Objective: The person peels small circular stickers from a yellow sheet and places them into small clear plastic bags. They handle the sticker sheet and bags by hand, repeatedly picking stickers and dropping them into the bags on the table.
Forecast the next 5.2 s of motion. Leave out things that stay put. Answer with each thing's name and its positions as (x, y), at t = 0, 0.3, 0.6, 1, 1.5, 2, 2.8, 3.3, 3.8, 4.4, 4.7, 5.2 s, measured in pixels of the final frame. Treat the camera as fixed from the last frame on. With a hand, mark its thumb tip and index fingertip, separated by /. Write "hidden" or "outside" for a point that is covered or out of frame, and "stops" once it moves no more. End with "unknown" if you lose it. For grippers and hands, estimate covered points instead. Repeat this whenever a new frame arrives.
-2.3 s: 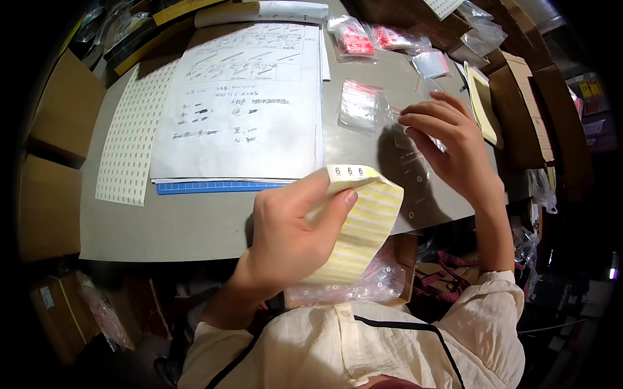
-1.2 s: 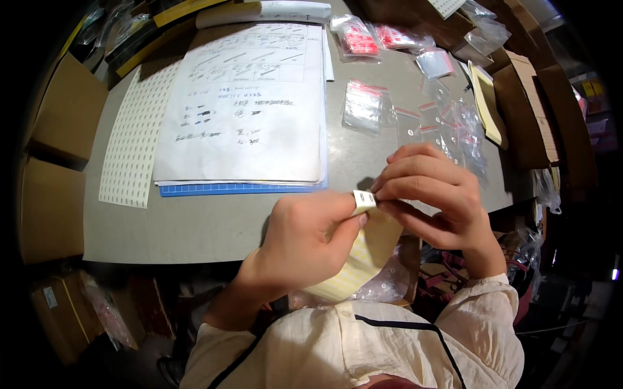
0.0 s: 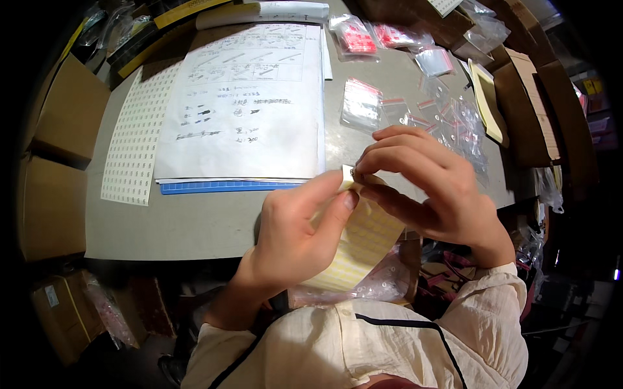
yellow sticker backing sheet: (358, 241) (368, 234) (368, 230) (368, 224) (362, 243) (365, 236) (357, 214) (357, 232) (362, 228) (361, 219) stops
left hand: (343, 200)/(350, 191) (342, 202)/(349, 195) (342, 199)/(348, 192) (342, 201)/(347, 192) (346, 198)/(351, 192) (355, 203)/(356, 200) (335, 190)/(343, 168) (350, 210)/(361, 188) (347, 206)/(362, 184) (345, 197)/(353, 174) (344, 198)/(354, 176) (344, 206)/(358, 177)
right hand: (372, 188)/(373, 166) (377, 185)/(372, 173) (390, 110)/(387, 93) (398, 126)/(397, 118) (369, 185)/(361, 169) (386, 181)/(377, 168) (400, 198)/(398, 163) (378, 199)/(373, 182) (388, 190)/(388, 181) (409, 131)/(402, 123) (384, 179)/(379, 168) (389, 180)/(381, 170)

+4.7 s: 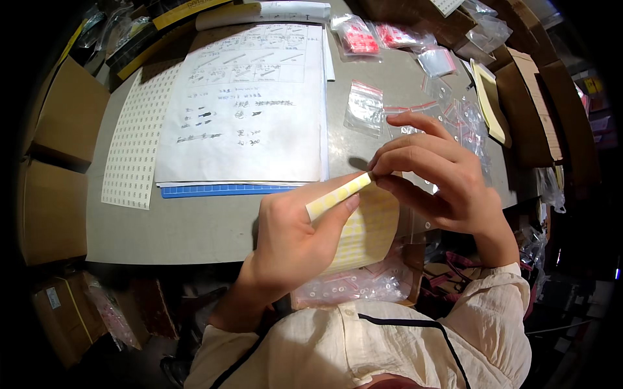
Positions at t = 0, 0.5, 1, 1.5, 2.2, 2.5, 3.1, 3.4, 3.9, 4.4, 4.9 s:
small clear zip bag: (365, 107) (365, 107) (365, 107) (365, 107) (365, 107) (365, 107) (365, 107) (365, 107) (365, 107) (365, 107) (372, 121)
left hand: (347, 201)/(357, 179) (347, 209)/(361, 180) (343, 204)/(355, 182) (348, 204)/(358, 176) (344, 208)/(371, 182) (345, 203)/(370, 178) (340, 198)/(356, 174) (339, 198)/(355, 174) (335, 203)/(357, 177) (340, 197)/(358, 174) (339, 199)/(353, 175)
right hand: (387, 183)/(383, 171) (392, 183)/(384, 173) (380, 113)/(377, 99) (418, 150)/(413, 134) (405, 193)/(400, 181) (400, 168)/(397, 159) (417, 137)/(410, 125) (403, 175)/(402, 161) (411, 188)/(405, 172) (404, 149)/(401, 139) (393, 133)/(384, 127)

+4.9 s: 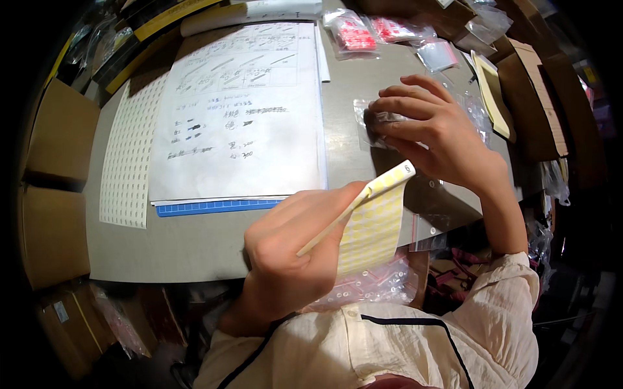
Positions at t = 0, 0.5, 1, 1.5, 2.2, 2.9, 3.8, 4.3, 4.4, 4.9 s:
yellow sticker backing sheet: (370, 226) (368, 232) (370, 230) (341, 273) (343, 212) (208, 222) (206, 216) (216, 213) (211, 211) (156, 278)
pile of small clear zip bags: (469, 112) (469, 112) (469, 112) (469, 112) (434, 131) (419, 128) (377, 160) (376, 172) (373, 172) (368, 206)
left hand: (340, 210)/(354, 185) (338, 208)/(349, 184) (336, 212)/(357, 180) (349, 215)/(352, 180) (285, 197)/(271, 133) (131, 193)/(143, 161) (125, 194)/(133, 167) (126, 195)/(134, 166) (123, 195)/(131, 164) (92, 242)/(89, 216)
right hand: (396, 134)/(386, 128) (417, 181)/(406, 165) (426, 164)/(423, 153) (346, 272)/(341, 254) (445, 185)/(466, 148) (462, 115)/(465, 94) (423, 99)/(423, 72) (431, 176)/(419, 139) (422, 151)/(417, 108) (367, 221)/(347, 166)

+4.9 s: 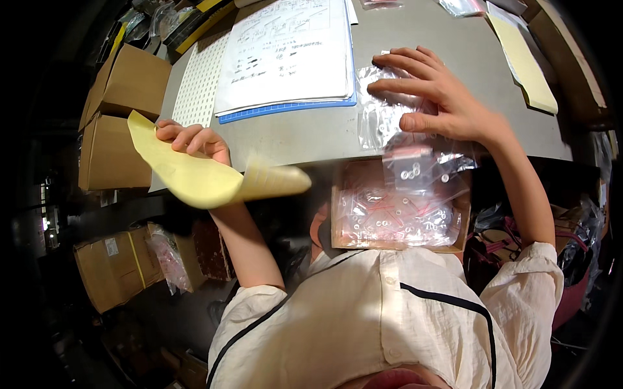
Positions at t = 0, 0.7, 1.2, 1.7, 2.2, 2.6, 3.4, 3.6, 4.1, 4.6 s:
yellow sticker backing sheet: (206, 179) (206, 192) (211, 174) (216, 219) (187, 202) (188, 182) (204, 168) (206, 168) (208, 166) (211, 164)
pile of small clear zip bags: (409, 136) (396, 194) (389, 211) stops
left hand: (157, 145)/(159, 124) (153, 143)/(162, 125) (165, 139)/(165, 115) (156, 149)/(159, 137) (159, 160)/(158, 146) (165, 148)/(163, 141) (170, 146)/(172, 141) stops
right hand: (396, 132)/(378, 89) (424, 258)/(398, 193) (430, 166)/(427, 103) (424, 194)/(416, 118) (395, 170)/(390, 101) (390, 163)/(388, 107) unknown

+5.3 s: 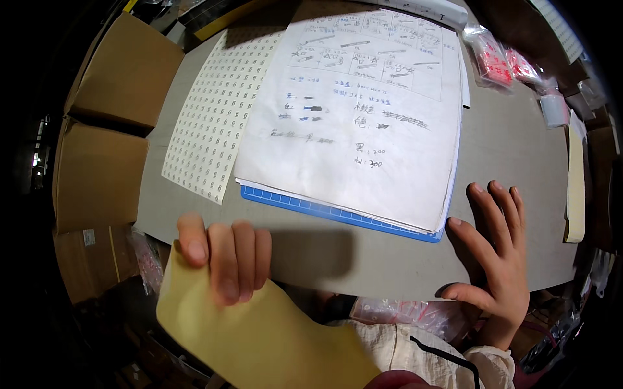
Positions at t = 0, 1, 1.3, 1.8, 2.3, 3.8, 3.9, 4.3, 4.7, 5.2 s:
yellow sticker backing sheet: (261, 336) (302, 216) (306, 203) (320, 203) (339, 226) (424, 45) (417, 38) (278, 69) stops
white sheet of round number stickers: (216, 117) (216, 117) (216, 117) (216, 117) (216, 117) (216, 117) (210, 112) (168, 234) (510, 181) (470, 108)
left hand: (191, 261)/(197, 255) (216, 195)/(226, 165) (226, 195)/(218, 143) (249, 192)/(240, 140) (325, 200)/(331, 161) (234, 174)/(217, 147) (244, 196)/(209, 160) (165, 275)/(157, 261) (362, 236)/(432, 216) (402, 171)/(403, 113)
right hand: (438, 299)/(455, 225) (437, 282)/(453, 210) (436, 278)/(453, 207) (434, 271)/(453, 196) (433, 179)/(437, 164) (510, 86)/(499, 76) (509, 88)/(494, 77) (472, 147)/(441, 106) (509, 159)/(444, 131) (513, 86)/(514, 65)

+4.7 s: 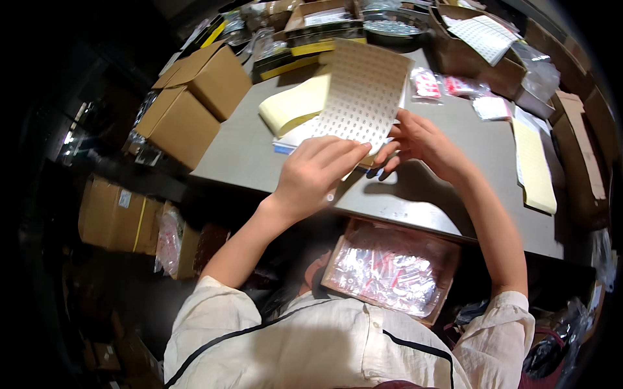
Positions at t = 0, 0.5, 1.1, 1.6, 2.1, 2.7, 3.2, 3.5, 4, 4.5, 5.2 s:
white sheet of round number stickers: (362, 99) (373, 97) (330, 106) stops
pack of red-striped zip bags: (425, 85) (425, 85) (424, 95) (423, 114) (422, 108) (438, 120) (435, 111) (445, 121) (444, 85) (442, 104) (444, 96)
left hand: (331, 169)/(360, 145) (361, 150)/(363, 121) (412, 109)/(415, 83) (422, 96)/(424, 80) (424, 89)/(412, 92) (432, 102)/(426, 111) (425, 106)/(416, 112) (437, 128)/(430, 128) (414, 76)/(409, 67) (428, 108)/(416, 106) (420, 91)/(419, 97)
right hand: (395, 112)/(376, 120) (449, 101)/(450, 87) (433, 101)/(432, 96) (432, 102)/(433, 100) (435, 103)/(440, 113) (439, 99)/(439, 116) (450, 104)/(445, 99) (434, 126)/(433, 116) (449, 87)/(440, 86) (441, 102)/(435, 93) (452, 93)/(446, 83)

